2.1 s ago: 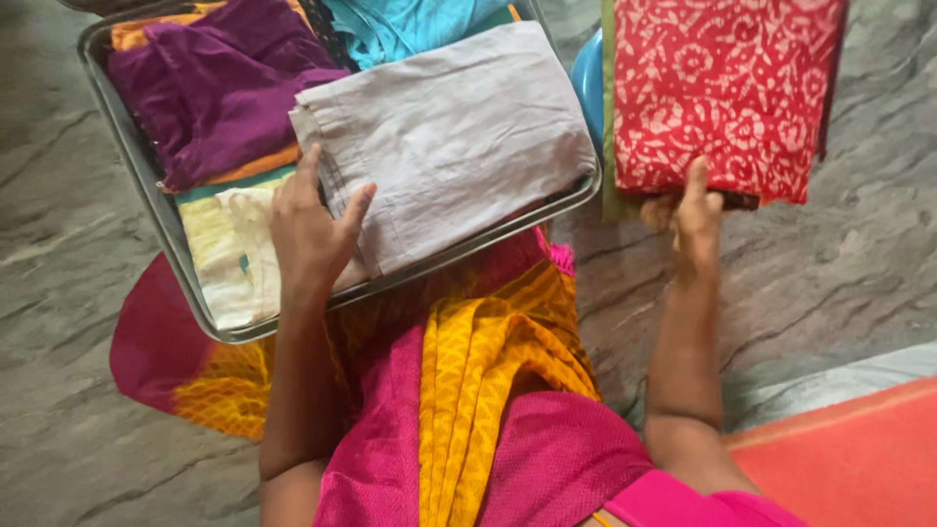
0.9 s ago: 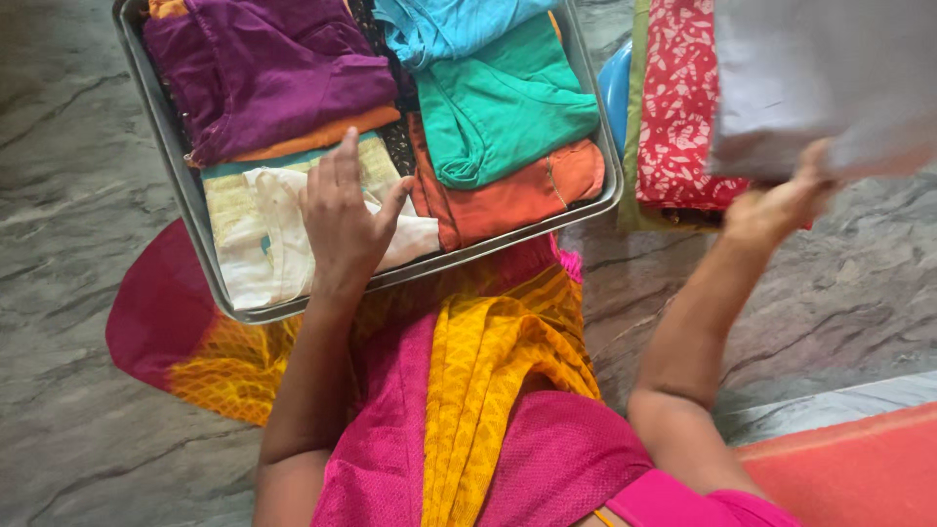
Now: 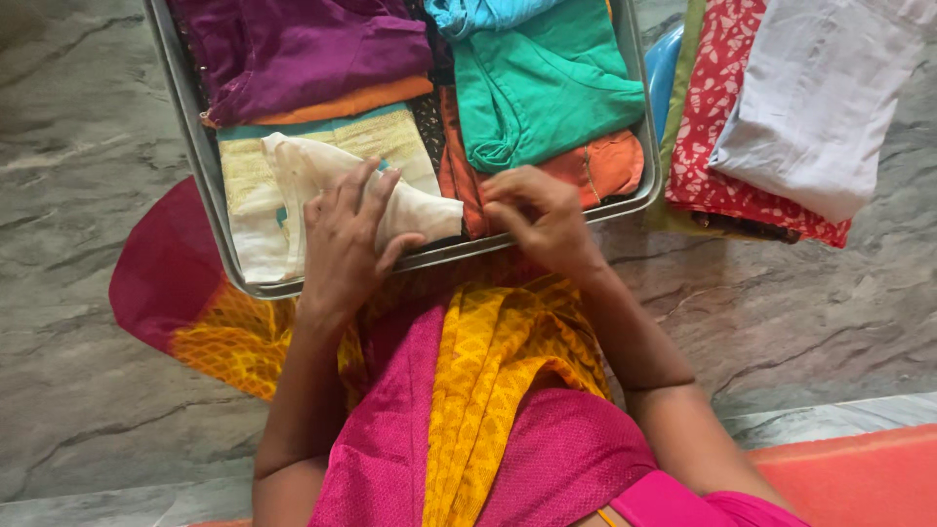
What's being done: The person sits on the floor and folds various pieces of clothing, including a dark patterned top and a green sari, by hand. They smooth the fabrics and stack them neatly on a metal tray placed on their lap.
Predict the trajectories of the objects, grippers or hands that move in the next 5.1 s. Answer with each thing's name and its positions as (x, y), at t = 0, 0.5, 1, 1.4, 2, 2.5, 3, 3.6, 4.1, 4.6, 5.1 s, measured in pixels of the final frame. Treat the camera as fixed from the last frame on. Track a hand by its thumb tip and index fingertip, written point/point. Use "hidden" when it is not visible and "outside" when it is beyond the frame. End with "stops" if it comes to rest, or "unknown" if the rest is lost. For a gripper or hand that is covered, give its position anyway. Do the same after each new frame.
cream folded blouse: (315, 198) (331, 189) (348, 187) (585, 78) (815, 166) (815, 166) (815, 166) (815, 166) (815, 166) hidden hidden
emerald green blouse: (545, 88) (545, 88) (545, 88) (545, 88) (545, 88) (671, 74) (824, 102) (749, 96) stops
rust orange blouse: (564, 173) (564, 173) (564, 173) (564, 173) (564, 173) (564, 173) (564, 173) (596, 126) (679, 81) (864, 109) (904, 86)
left hand: (423, 238)/(394, 177) (354, 228)/(336, 138) (322, 205)/(277, 129) (241, 221)/(164, 191) (459, 203)/(434, 141) (483, 223)/(466, 167) (481, 222)/(466, 166) (487, 219)/(482, 172) (450, 158)/(444, 126) (465, 170)/(461, 140) (523, 226)/(512, 179)
right hand: (491, 206)/(493, 194) (392, 256)/(355, 227) (386, 236)/(368, 223) (641, 61)/(654, 43) (680, 115)/(711, 78) (771, 63)/(763, 61) (850, 103)/(934, 119) (532, 235)/(513, 180) (659, 111)/(669, 78) (809, 102)/(885, 78) (597, 164)/(620, 123)

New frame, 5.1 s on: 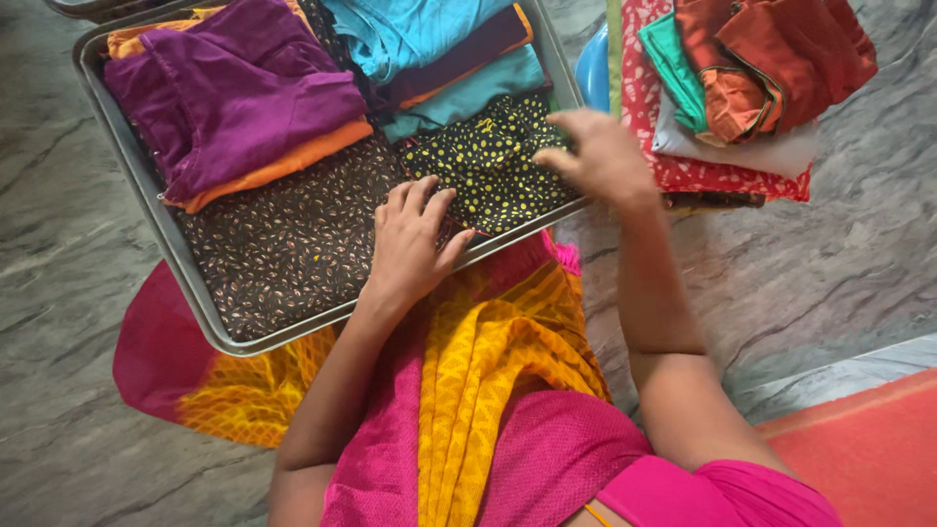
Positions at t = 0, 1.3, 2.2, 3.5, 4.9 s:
black blouse with yellow dots: (486, 164) (358, 224) (760, 67) (684, 18) (684, 18)
light blue and maroon blouse bundle: (425, 41) (425, 41) (425, 41) (420, 21) (776, 61)
left hand: (470, 234)/(450, 189) (347, 193)/(402, 171) (372, 186)/(417, 172) (381, 192)/(401, 169) (404, 201)/(399, 168)
right hand: (534, 158)/(549, 114) (465, 199)/(466, 169) (783, 73)/(847, 63) (494, 0)/outside (501, 76)/(501, 54)

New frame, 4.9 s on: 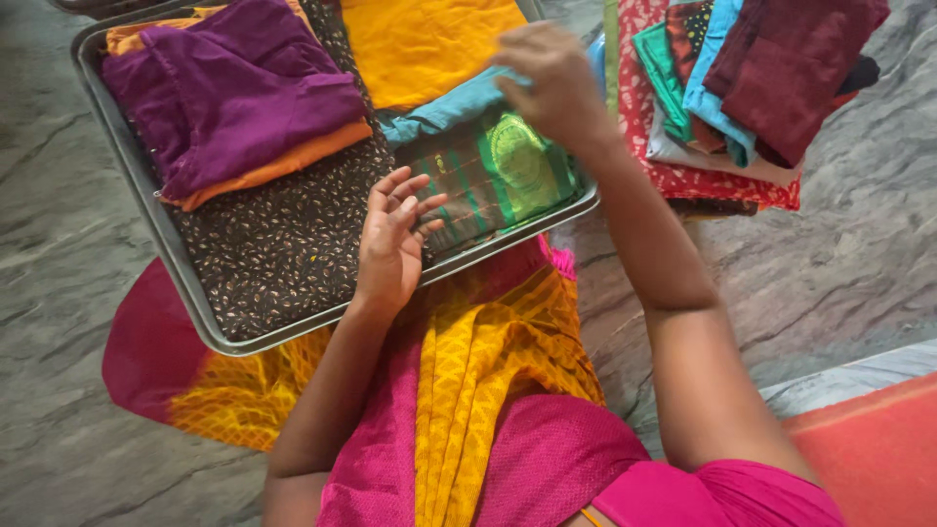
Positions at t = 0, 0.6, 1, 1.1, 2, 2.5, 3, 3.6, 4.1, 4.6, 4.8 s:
yellow, teal and mauve blouse bundle: (432, 56) (418, 48) (421, 40) (426, 38) (660, 42) (775, 44) (741, 44) (691, 44) stops
purple and orange blouse bundle: (237, 97) (237, 97) (237, 97) (237, 97) (237, 97) (237, 97) (237, 97) (219, 93) (438, 100) (797, 10) (797, 30)
left hand: (409, 203)/(405, 170) (409, 206)/(408, 173) (408, 207)/(409, 176) (410, 207)/(410, 176) (409, 210)/(408, 180) (408, 207)/(411, 177) (413, 211)/(413, 181) (295, 152)/(275, 86) (446, 272)/(436, 212) (392, 273)/(371, 222) (394, 272)/(373, 225)
right hand: (508, 81)/(508, 59) (463, 73)/(457, 54) (464, 64)/(459, 46) (474, 67)/(467, 46) unknown

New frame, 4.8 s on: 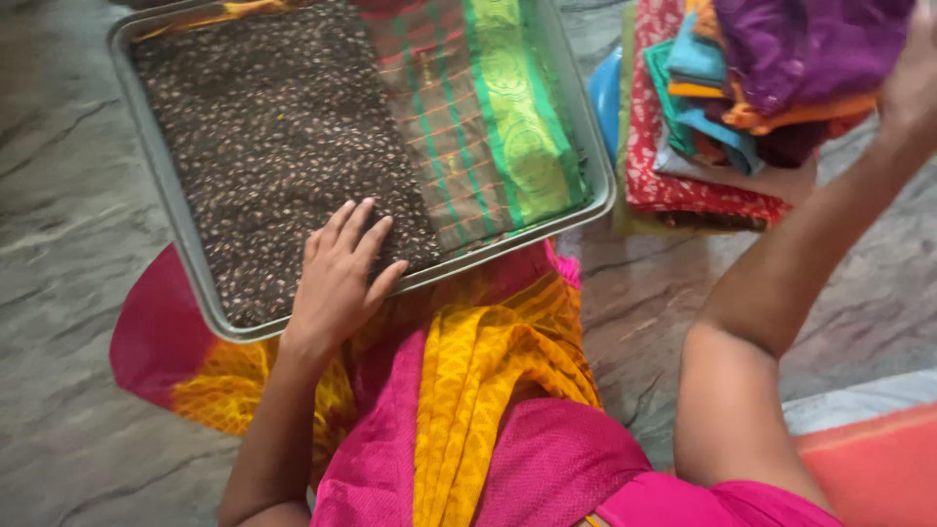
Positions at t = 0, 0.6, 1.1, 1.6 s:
purple and orange blouse bundle: (808, 51) (806, 81) (823, 58) (815, 53)
right hand: (870, 38)/(918, 22) (732, 52)/(802, 27) (776, 34)/outside (410, 210)/(418, 153)

